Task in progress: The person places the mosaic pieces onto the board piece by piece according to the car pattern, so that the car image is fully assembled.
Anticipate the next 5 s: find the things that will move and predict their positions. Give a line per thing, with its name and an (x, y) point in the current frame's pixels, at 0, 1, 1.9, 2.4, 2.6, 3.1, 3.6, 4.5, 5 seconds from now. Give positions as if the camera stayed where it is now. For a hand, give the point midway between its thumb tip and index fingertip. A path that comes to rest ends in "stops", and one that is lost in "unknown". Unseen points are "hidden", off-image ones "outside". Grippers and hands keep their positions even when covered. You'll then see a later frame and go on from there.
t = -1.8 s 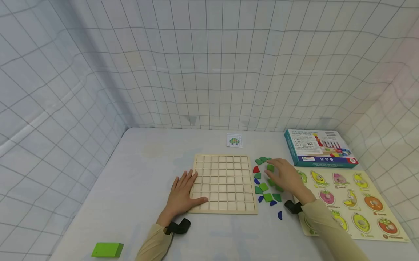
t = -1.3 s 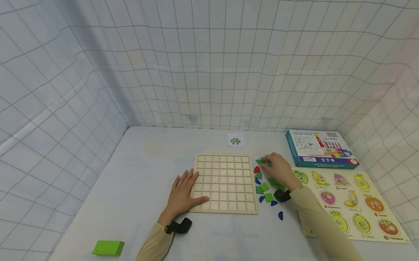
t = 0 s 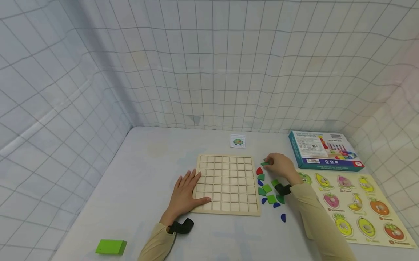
dark green quarter-circle tile: (264, 164) (254, 161) (219, 172) stops
right hand: (258, 165) (246, 162) (213, 171) (211, 171) (212, 171) (213, 172) (215, 172) (260, 167) (268, 169)

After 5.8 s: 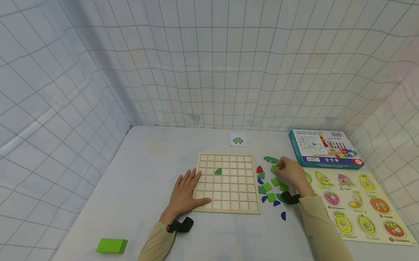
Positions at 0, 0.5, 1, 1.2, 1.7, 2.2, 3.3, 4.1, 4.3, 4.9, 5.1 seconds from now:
light green square tile: (274, 169) (275, 170) (255, 166) (244, 167) (227, 170) stops
right hand: (269, 169) (266, 170) (247, 168) (236, 169) (222, 170) (220, 170) (221, 171) (244, 171) (251, 174) (255, 176) (256, 177)

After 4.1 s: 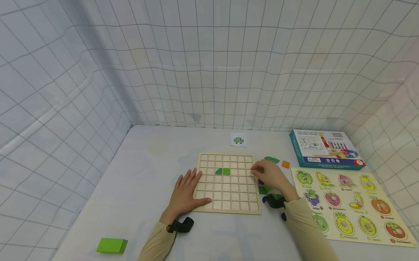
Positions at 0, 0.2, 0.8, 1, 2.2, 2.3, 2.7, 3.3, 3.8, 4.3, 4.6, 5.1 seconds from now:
dark green quarter-circle tile: hidden hidden (261, 175) (263, 176) (265, 170) (263, 170) (251, 170) (236, 170) stops
right hand: (244, 172) (252, 174) (255, 177) (257, 177) (256, 173) (255, 172) (244, 170) (229, 171) (227, 171) (227, 171) (227, 171) (232, 172)

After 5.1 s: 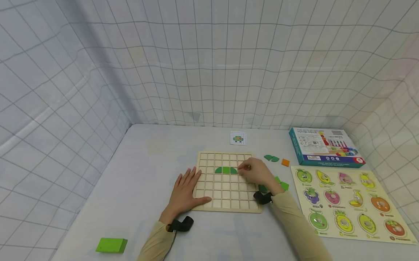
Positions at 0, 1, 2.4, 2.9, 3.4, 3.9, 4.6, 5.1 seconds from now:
dark green quarter-circle tile: (267, 157) (268, 156) (221, 174) (209, 177) stops
right hand: (232, 170) (262, 157) (216, 173) (203, 175) (203, 175) (205, 175) (214, 174) (249, 171)

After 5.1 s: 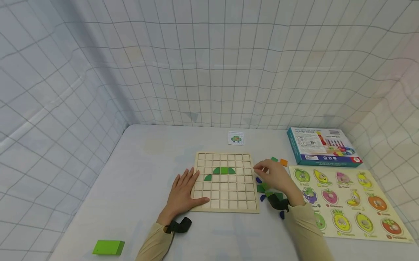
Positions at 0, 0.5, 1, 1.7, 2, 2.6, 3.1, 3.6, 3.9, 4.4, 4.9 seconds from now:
light green square tile: (274, 180) (274, 180) (274, 180) (274, 180) (274, 180) (252, 176) (227, 178) (217, 177) stops
right hand: (247, 171) (265, 181) (266, 181) (266, 181) (265, 182) (244, 177) (221, 177) (211, 177) stops

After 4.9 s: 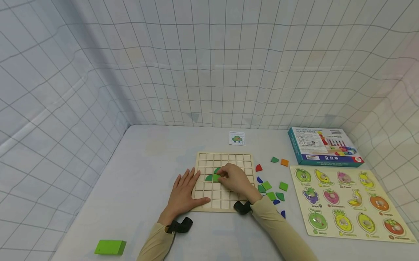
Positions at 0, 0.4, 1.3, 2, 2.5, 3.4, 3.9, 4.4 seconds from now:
orange square tile: (284, 162) (284, 162) (284, 162) (285, 162) (282, 163) (280, 169) (276, 169) (249, 173)
right hand: (211, 178) (211, 178) (244, 170) (277, 163) (277, 164) (274, 170) (267, 169) (240, 175)

